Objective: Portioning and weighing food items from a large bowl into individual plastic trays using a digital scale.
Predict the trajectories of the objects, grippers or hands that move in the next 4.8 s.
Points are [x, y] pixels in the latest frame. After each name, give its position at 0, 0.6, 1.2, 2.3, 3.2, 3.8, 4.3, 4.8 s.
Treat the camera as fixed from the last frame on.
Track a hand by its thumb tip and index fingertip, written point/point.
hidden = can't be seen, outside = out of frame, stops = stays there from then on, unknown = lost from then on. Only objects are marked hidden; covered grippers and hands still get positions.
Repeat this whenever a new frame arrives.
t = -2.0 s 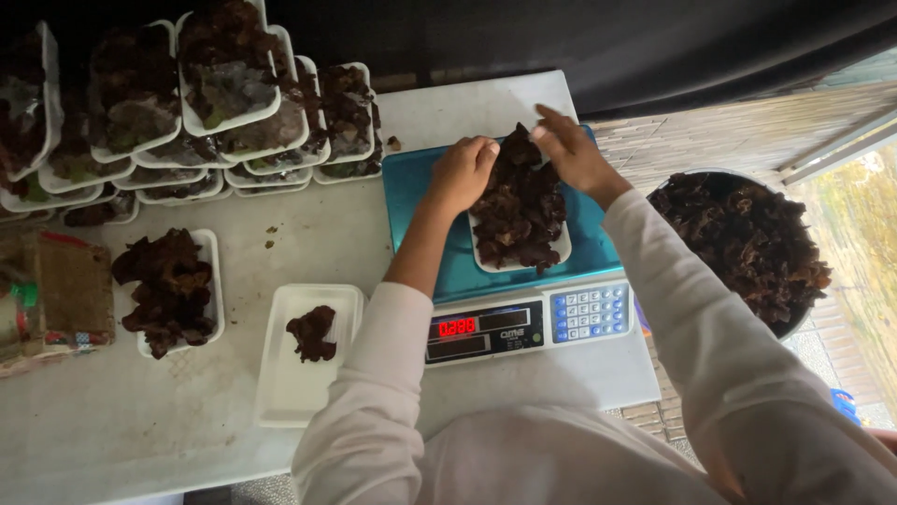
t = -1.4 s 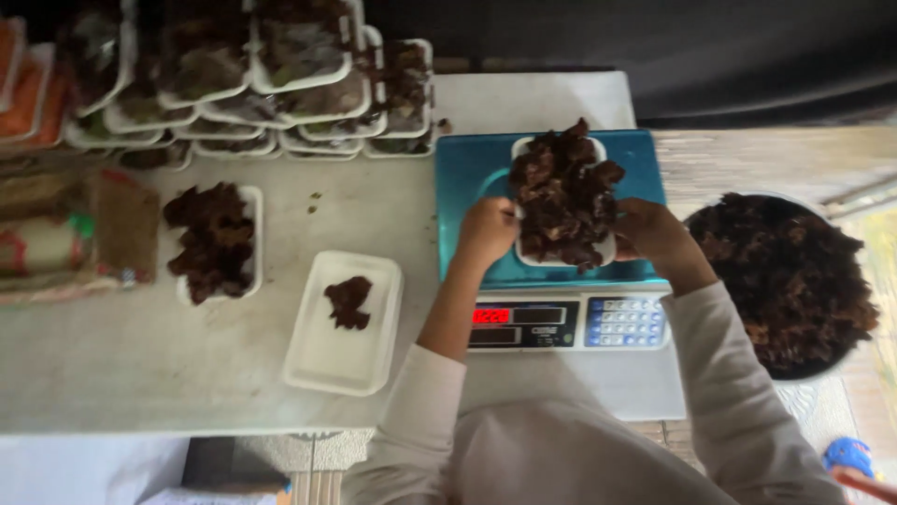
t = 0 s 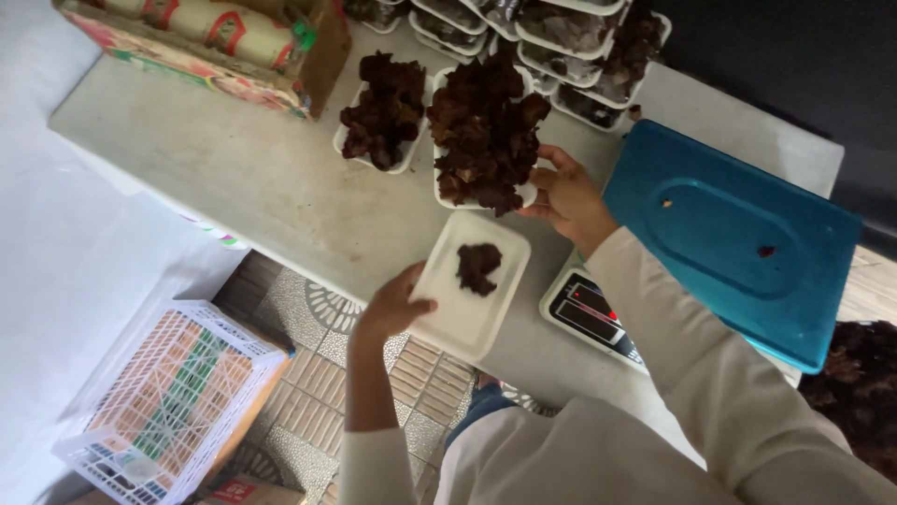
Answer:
white foam tray full of mushrooms: [485, 136] [478, 142] [487, 159] stops
white foam tray: [469, 283] [455, 301] [466, 266] [318, 153] [185, 303] outside outside outside
dark wood ear mushroom piece: [478, 268] [465, 284] [477, 251] [528, 260] [475, 275] stops
left hand: [440, 310]/[431, 264] [432, 327]/[418, 283] [423, 284]/[408, 276] [330, 227]/[309, 224] [234, 367]/[227, 362] outside outside outside
right hand: [529, 169]/[524, 152] [504, 173]/[510, 163] [502, 193]/[493, 170] [512, 277]/[507, 246] [479, 328]/[477, 269] [420, 292]/[424, 260] [361, 239]/[370, 216] [342, 230]/[351, 215]

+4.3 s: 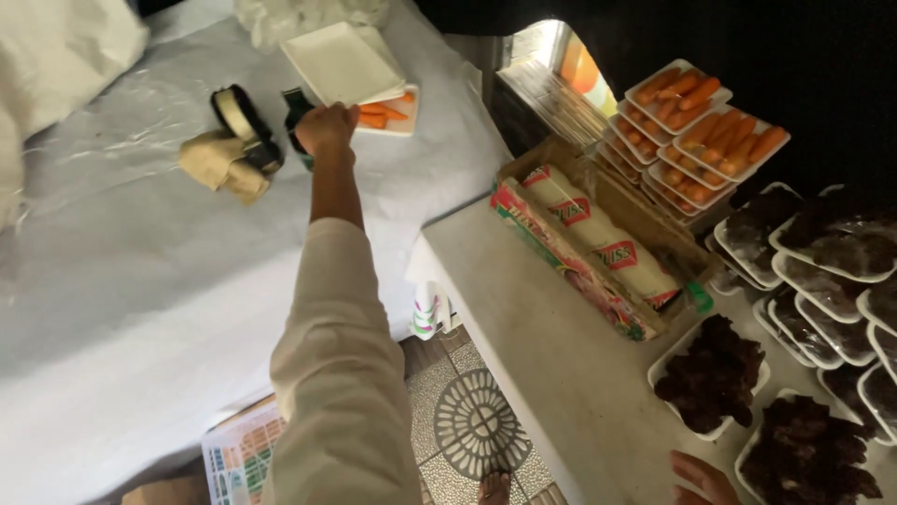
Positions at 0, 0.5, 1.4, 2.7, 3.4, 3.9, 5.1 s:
white foam tray: [343, 67] [371, 58] hidden hidden hidden hidden hidden
left hand: [352, 124]/[344, 119] [384, 120]/[385, 115] outside outside/[702, 502] outside outside outside
right hand: [678, 483]/[675, 452] [685, 479]/[675, 453] outside outside outside outside outside

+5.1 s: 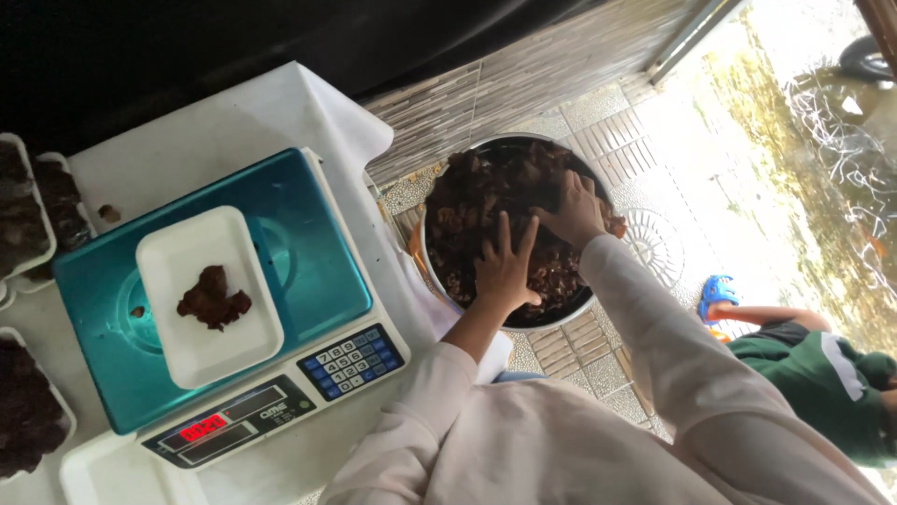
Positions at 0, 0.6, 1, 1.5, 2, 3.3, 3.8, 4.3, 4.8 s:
large handful of dark mushrooms: hidden [527, 223] [526, 222] [530, 217] [527, 213] [527, 193] [355, 198] [172, 293] [197, 293]
left hand: [536, 306]/[533, 218] [537, 273]/[507, 198] [520, 261]/[510, 213] [522, 244]/[515, 214] [513, 236]/[509, 208] [508, 223]/[513, 183] [351, 218]/[328, 189] [178, 308]/[146, 293] [199, 336]/[148, 299]
right hand: [532, 215]/[555, 176] [527, 257]/[518, 192] [529, 242]/[521, 198] [532, 225]/[526, 192] [528, 225]/[519, 192] [530, 207]/[526, 167] [364, 211]/[328, 168] [175, 294]/[116, 272] [179, 292]/[143, 247]

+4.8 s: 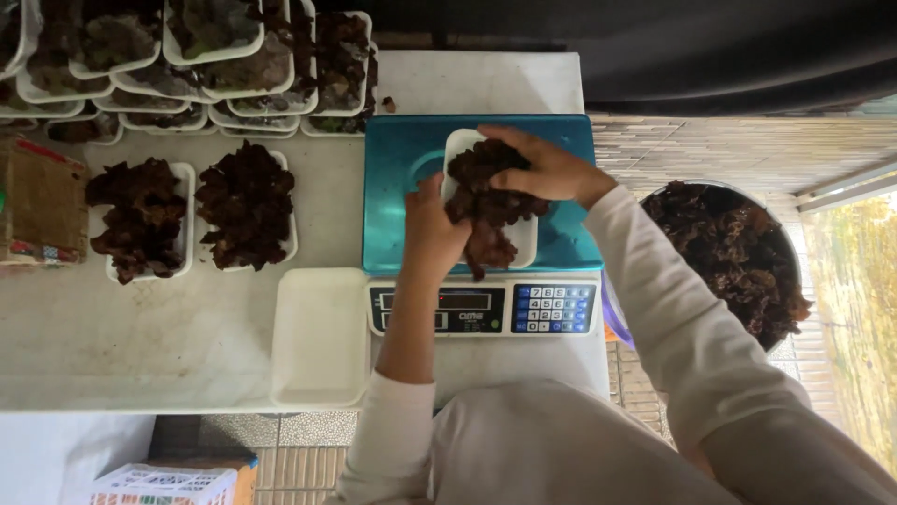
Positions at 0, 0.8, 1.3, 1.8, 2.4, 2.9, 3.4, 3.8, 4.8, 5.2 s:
small dark mushroom scrap: hidden [427, 170] [427, 170] [427, 170] [427, 170] [427, 169] [529, 133] hidden hidden hidden
left hand: [466, 224]/[442, 177] [469, 219]/[451, 194] [481, 264]/[448, 197] [472, 266]/[449, 200] [492, 258]/[486, 235] [425, 178]/[418, 157] [520, 132]/[529, 126] [505, 134]/[514, 126] [470, 169]/[466, 132] [493, 279]/[472, 165]
right hand: [496, 179]/[481, 134] [512, 171]/[506, 134] [506, 233]/[502, 145] [518, 248]/[510, 147] [508, 258]/[503, 152] [528, 251]/[543, 141] [544, 224]/[554, 183] [530, 232]/[554, 188] [559, 188]/[549, 152] [546, 165]/[517, 133]

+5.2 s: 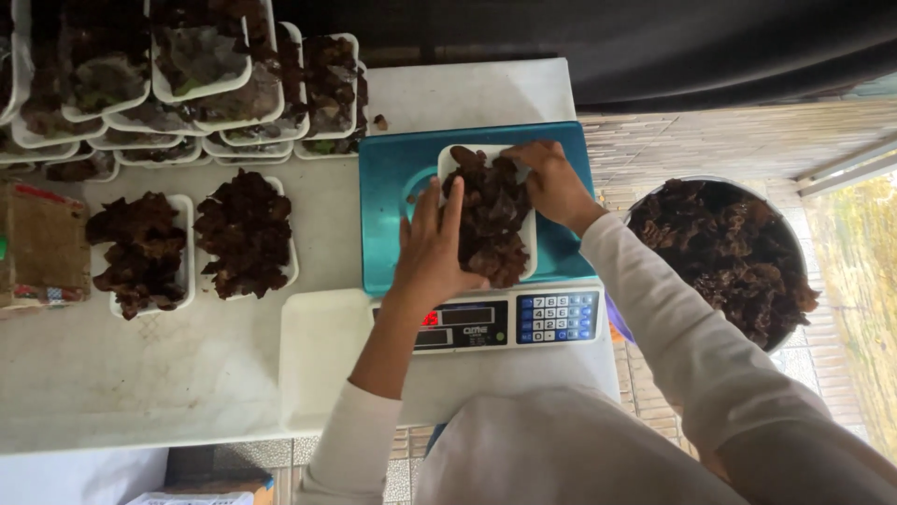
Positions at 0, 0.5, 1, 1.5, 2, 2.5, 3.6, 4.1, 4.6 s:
clump of dark mushrooms: hidden hidden hidden hidden hidden hidden [735, 285] [756, 280] [783, 279]
left hand: [488, 288]/[458, 177] [481, 270]/[459, 171] [502, 265]/[457, 175] [427, 247]/[376, 193] [308, 241]/[289, 222] [470, 227]/[462, 206] [712, 289]/[723, 267] [703, 262]/[712, 258] [701, 266]/[708, 243]
right hand: [534, 170]/[502, 140] [541, 175]/[512, 147] [534, 173]/[498, 139] [601, 185]/[576, 135] [689, 195]/[675, 147] [801, 235]/[802, 210] [724, 306]/[747, 267] [743, 299]/[756, 256] [783, 284]/[771, 263]

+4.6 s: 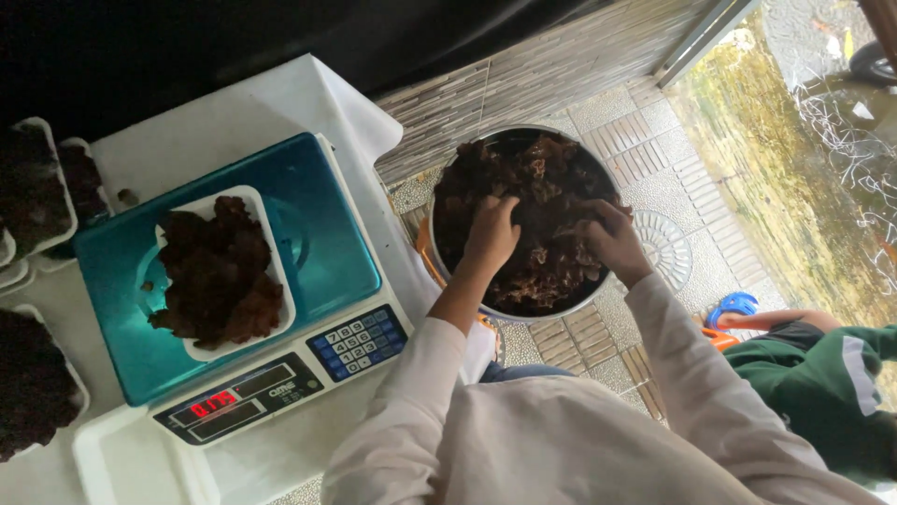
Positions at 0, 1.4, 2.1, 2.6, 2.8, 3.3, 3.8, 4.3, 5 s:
small handful of dark mushrooms: [513, 215] [214, 350] [206, 335] [108, 416] [11, 470] outside [12, 435] [147, 293] [176, 282]
clump of dark mushrooms: [577, 222] [334, 206] [303, 227] [370, 203] [458, 183] [547, 218] hidden hidden hidden
left hand: [517, 228]/[517, 202] [240, 337]/[219, 325] [233, 334]/[214, 325] [140, 385]/[99, 369] [50, 430]/[6, 420] [10, 440]/outside [27, 401]/[6, 379] [166, 286]/[160, 272] [181, 265]/[184, 259]
right hand: [576, 229]/[567, 208] [340, 214]/[343, 193] [305, 236]/[310, 210] [374, 224]/[370, 206] [453, 208]/[458, 191] [531, 227]/[537, 211] [511, 225]/[529, 199] [473, 209]/[480, 180] [467, 208]/[472, 180]

